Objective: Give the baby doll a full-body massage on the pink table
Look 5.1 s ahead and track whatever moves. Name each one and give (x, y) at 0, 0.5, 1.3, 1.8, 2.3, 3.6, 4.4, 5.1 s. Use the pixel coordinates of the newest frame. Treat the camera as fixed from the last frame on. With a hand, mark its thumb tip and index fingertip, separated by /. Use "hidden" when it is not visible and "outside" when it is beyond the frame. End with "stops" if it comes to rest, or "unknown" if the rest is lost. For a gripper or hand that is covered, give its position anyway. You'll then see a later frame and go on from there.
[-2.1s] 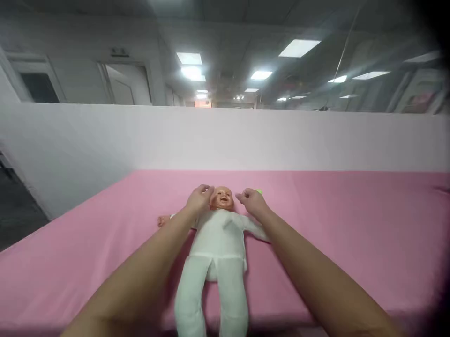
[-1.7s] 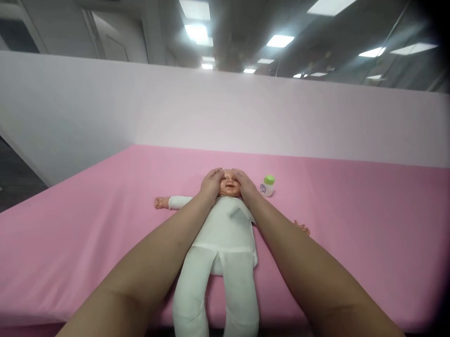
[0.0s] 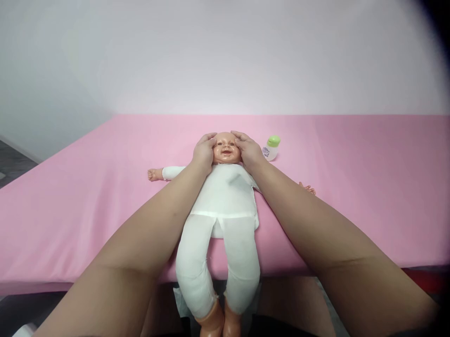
right hand: (234, 141)/(231, 132) (228, 140)/(232, 135) (228, 139)/(232, 134) (233, 139)/(231, 132) (229, 139)/(231, 133) (230, 142)/(229, 132) (346, 2)/(287, 7) unknown

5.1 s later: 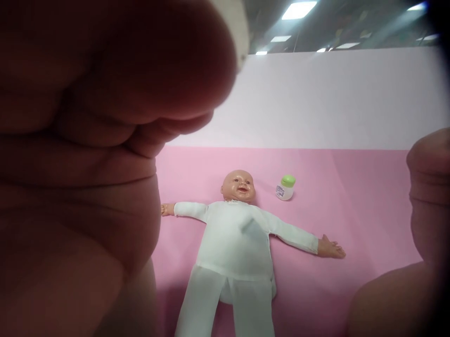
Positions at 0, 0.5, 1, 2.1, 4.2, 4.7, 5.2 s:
baby doll in white outfit: (234, 251) (234, 251) (234, 251) (234, 244) (230, 239) (232, 240) (239, 243)

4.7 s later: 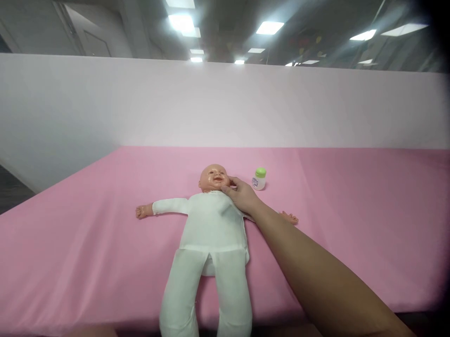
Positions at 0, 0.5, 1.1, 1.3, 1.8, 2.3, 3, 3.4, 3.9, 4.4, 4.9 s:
right hand: (222, 186)/(223, 179) (218, 191)/(222, 181) (219, 186)/(222, 180) (223, 183)/(221, 180) (215, 191)/(222, 181) (225, 182)/(221, 181) (219, 187)/(222, 181) (220, 186)/(221, 181) (221, 186)/(222, 181) (225, 185)/(226, 179) (220, 197)/(225, 190)

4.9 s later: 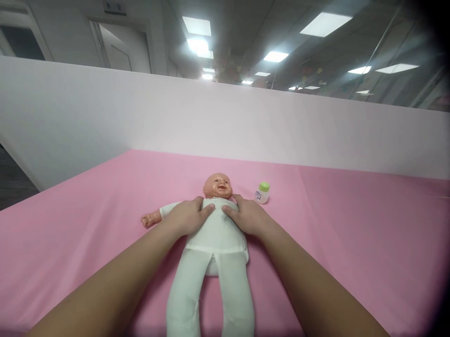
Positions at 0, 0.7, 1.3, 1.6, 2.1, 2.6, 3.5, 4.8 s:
small bottle with green cap: (262, 194) (262, 194) (263, 189) (259, 186) (253, 191) stops
left hand: (213, 204)/(204, 205) (206, 198)/(204, 197) (258, 178)/(252, 184) (261, 180)/(259, 185) (240, 173)/(243, 184) (190, 181)/(209, 187) (181, 181)/(203, 184) (191, 183)/(214, 187)
right hand: (225, 206)/(229, 200) (237, 195)/(238, 188) (260, 190)/(265, 178) (257, 191)/(260, 180) (255, 192)/(256, 180) (183, 250)/(186, 204) (189, 250)/(186, 211) (195, 237)/(200, 199)

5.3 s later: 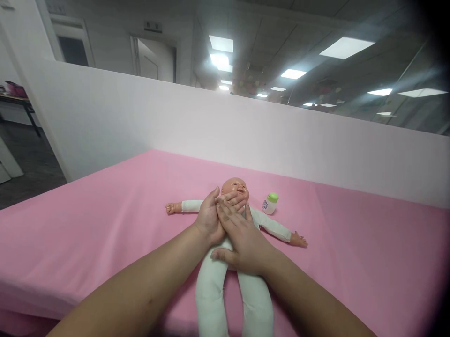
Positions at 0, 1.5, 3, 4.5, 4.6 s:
left hand: (220, 187)/(236, 190) (228, 201)/(229, 200) (253, 272)/(272, 268) (228, 206)/(227, 196) (228, 206)/(227, 196)
right hand: (212, 249)/(217, 204) (230, 229)/(225, 214) (252, 213)/(244, 207) (242, 226)/(239, 207) (245, 220)/(243, 204)

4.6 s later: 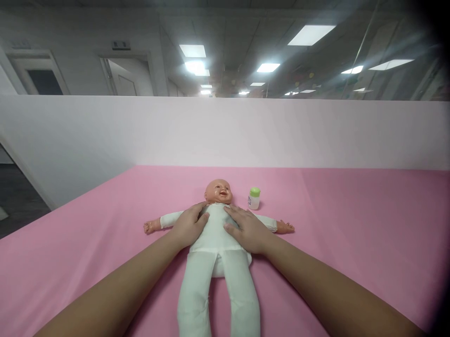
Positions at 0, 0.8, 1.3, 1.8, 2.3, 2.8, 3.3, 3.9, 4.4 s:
left hand: (208, 213)/(208, 202) (224, 231)/(230, 214) (210, 213)/(213, 204) (211, 215)/(212, 204) (219, 243)/(232, 242) (223, 236)/(230, 216) (208, 214)/(212, 204) (206, 215)/(212, 205) (186, 221)/(186, 215)
right hand: (225, 224)/(224, 207) (233, 215)/(229, 211) (224, 240)/(213, 226) (225, 231)/(219, 213) (231, 219)/(227, 208) (232, 219)/(228, 208) (228, 227)/(223, 219) (233, 213)/(226, 210) (246, 223)/(250, 223)

